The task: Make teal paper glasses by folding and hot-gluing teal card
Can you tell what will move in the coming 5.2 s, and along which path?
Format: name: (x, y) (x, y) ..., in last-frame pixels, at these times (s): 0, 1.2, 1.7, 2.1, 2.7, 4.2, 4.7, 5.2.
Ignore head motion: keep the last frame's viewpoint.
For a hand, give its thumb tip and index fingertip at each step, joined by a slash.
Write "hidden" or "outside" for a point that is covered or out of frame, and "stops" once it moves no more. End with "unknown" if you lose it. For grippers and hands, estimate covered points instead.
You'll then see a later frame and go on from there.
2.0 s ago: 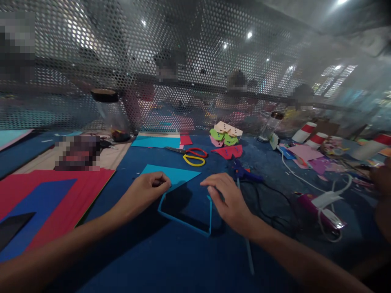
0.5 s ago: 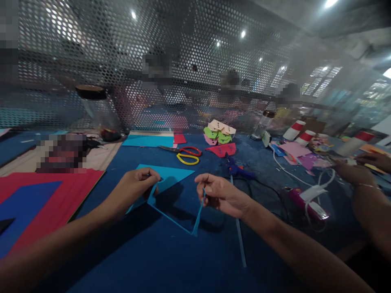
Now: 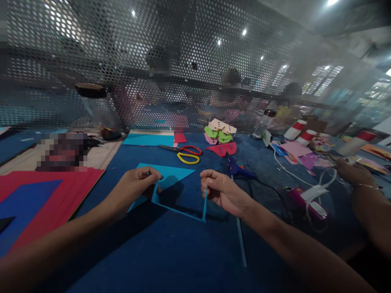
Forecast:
teal paper glasses: (178, 212) (184, 209) (181, 209) (185, 210) (190, 203) (194, 204) stops
left hand: (164, 177)/(159, 182) (166, 177)/(161, 184) (166, 180)/(160, 183) (168, 177)/(168, 178) (160, 174)/(164, 175) (163, 177)/(163, 168) (164, 176)/(164, 170) (163, 175)/(164, 173)

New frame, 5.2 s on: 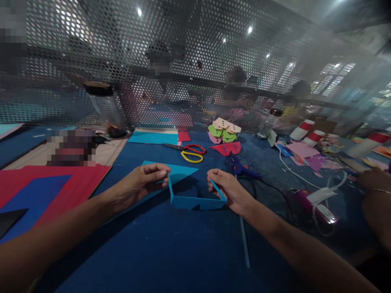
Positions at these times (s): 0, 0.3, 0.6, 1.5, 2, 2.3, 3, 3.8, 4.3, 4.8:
teal paper glasses: (198, 202) (198, 202) (198, 203) (198, 208) (198, 204) (201, 205) (201, 199) (193, 193) (190, 199) (189, 204)
left hand: (168, 172)/(168, 171) (169, 173)/(169, 173) (169, 174)/(170, 174) (171, 178)/(169, 183) (172, 175)/(172, 177) (172, 179)/(172, 182) (171, 177)/(171, 177) (169, 172)/(174, 170) (171, 174)/(173, 173) (172, 175)/(174, 177)
right hand: (208, 175)/(210, 177) (208, 175)/(210, 177) (207, 175)/(210, 177) (207, 177)/(209, 175) (208, 173)/(209, 173) (208, 174)/(209, 176) (217, 167)/(208, 172) (200, 191)/(200, 194) (199, 195)/(196, 198) (197, 202)/(194, 205)

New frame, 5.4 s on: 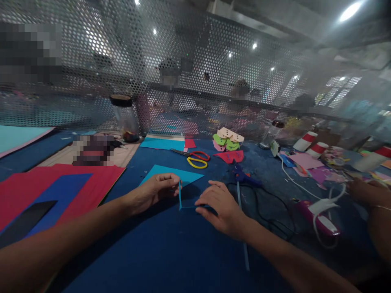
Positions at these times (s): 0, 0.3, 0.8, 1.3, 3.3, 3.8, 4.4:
teal paper glasses: (192, 207) (193, 209) (189, 217) (189, 218) (189, 218) (187, 219) (187, 221)
triangular teal card sheet: (171, 173) (171, 173) (166, 184) (163, 185) (71, 212) (31, 240) (39, 229)
left hand: (180, 180)/(177, 185) (183, 182)/(178, 189) (167, 180)/(168, 165) (165, 183)/(166, 171) (155, 214)/(165, 202) (88, 227)/(98, 194) unknown
right hand: (198, 210)/(197, 207) (198, 209)/(198, 207) (194, 220)/(195, 217) (195, 219)/(196, 219) (197, 218)/(196, 218) (196, 219)/(196, 220) (195, 219)/(195, 221)

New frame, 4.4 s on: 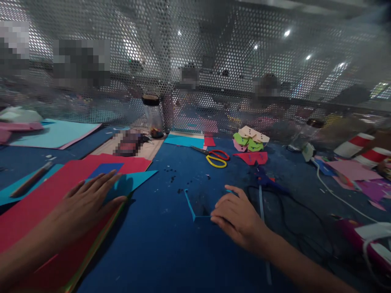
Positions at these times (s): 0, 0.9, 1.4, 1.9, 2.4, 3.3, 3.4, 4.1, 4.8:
teal paper glasses: (205, 217) (205, 219) (204, 218) (208, 218) (212, 218) (208, 217) (206, 214) (202, 206) (202, 206)
triangular teal card sheet: (92, 203) (101, 191) (110, 192) stops
right hand: (214, 217)/(213, 219) (212, 218)/(209, 214) (214, 216)/(208, 213) (218, 206)/(210, 204) (224, 196)/(223, 204) (226, 196)/(220, 201) (227, 197)/(220, 198) (223, 197)/(220, 199) (222, 198)/(220, 200)

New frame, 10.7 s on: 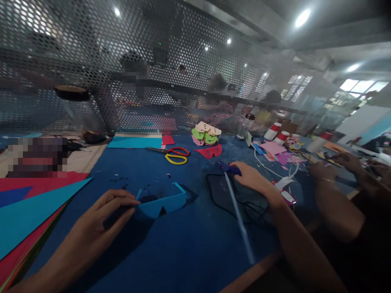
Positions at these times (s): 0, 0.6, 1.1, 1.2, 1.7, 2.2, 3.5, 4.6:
teal paper glasses: (162, 206) (145, 184) (128, 182) (132, 184) (131, 189) (133, 192) (133, 191) (130, 189)
blue hot glue gun: (230, 169) (217, 149) (183, 186) (183, 186) (169, 187) (170, 189) (170, 188) (176, 181)
left hand: (136, 209)/(138, 205) (113, 192)/(113, 190) (94, 192)/(94, 194) (96, 193)/(97, 196) stops
right hand: (236, 174)/(230, 166) (206, 158)/(205, 157) (178, 200)/(182, 198) (176, 200)/(182, 199) (166, 199)/(177, 197) stops

